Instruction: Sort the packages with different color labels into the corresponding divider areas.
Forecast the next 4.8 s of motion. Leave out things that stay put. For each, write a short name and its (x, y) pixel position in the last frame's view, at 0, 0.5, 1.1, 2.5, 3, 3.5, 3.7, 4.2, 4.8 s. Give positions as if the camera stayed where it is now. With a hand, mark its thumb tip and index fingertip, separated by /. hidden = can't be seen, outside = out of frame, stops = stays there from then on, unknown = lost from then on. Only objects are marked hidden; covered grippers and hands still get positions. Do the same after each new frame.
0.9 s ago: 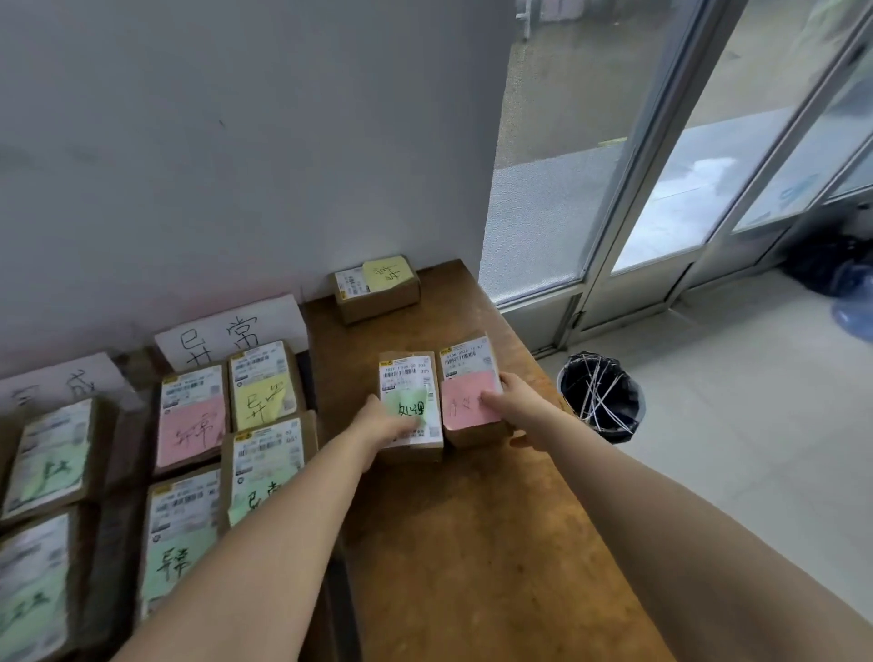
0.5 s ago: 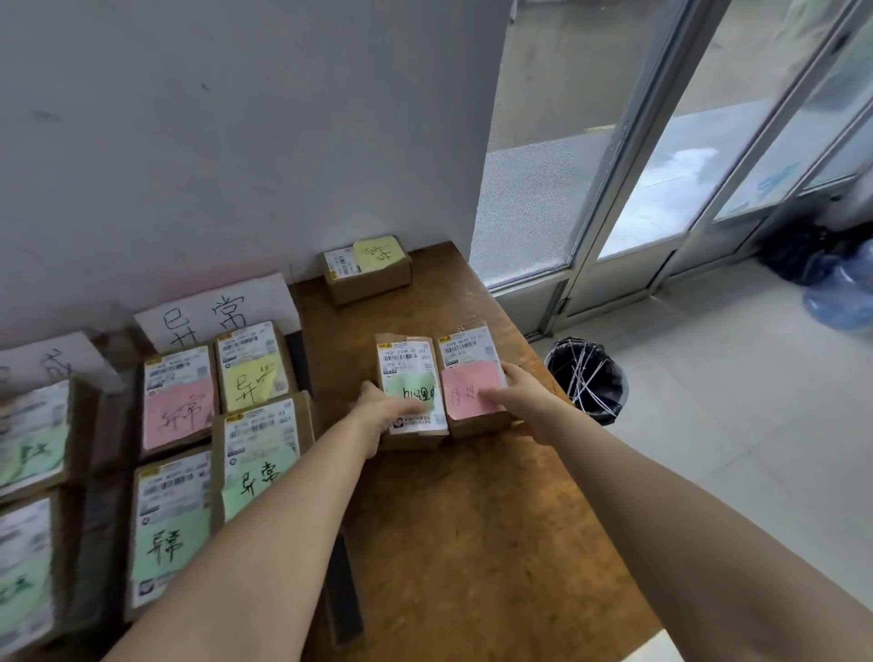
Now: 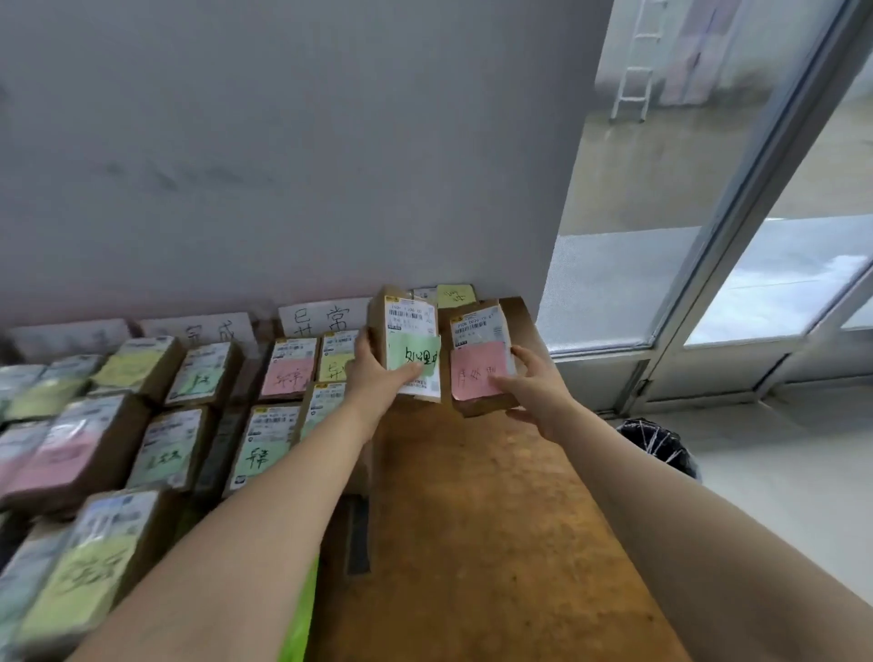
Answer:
cardboard box with green note: (408, 347) (155, 400) outside outside outside outside outside outside outside
cardboard box with pink note: (480, 358) (231, 382) outside outside outside outside outside stops
left hand: (424, 365)/(377, 327) (110, 436)/(53, 404) outside outside outside outside outside outside (100, 391)/(116, 384)
right hand: (486, 377)/(506, 348) (245, 394)/(272, 362) outside outside/(9, 381) outside/(2, 344) outside outside outside (177, 397)/(206, 370)

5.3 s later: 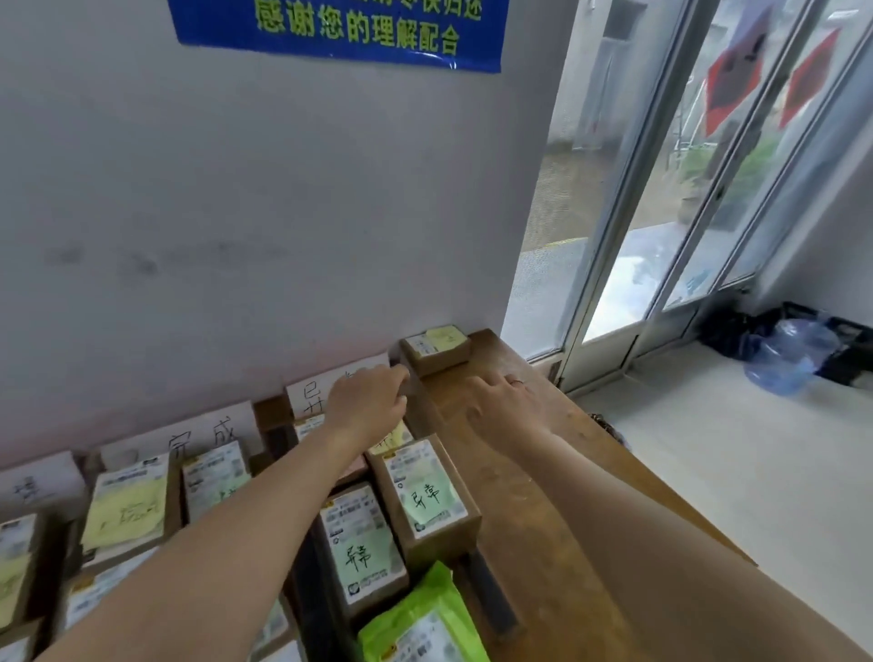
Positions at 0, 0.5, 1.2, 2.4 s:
cardboard box with yellow note: (436, 349) (436, 349) (432, 348) (368, 377)
left hand: (400, 386)/(404, 377) (427, 352)/(426, 339) (428, 343)/(425, 338) (323, 412)/(312, 400)
right hand: (469, 405)/(465, 386) (468, 370)/(457, 350) (442, 364)/(426, 330) (361, 389)/(367, 344)

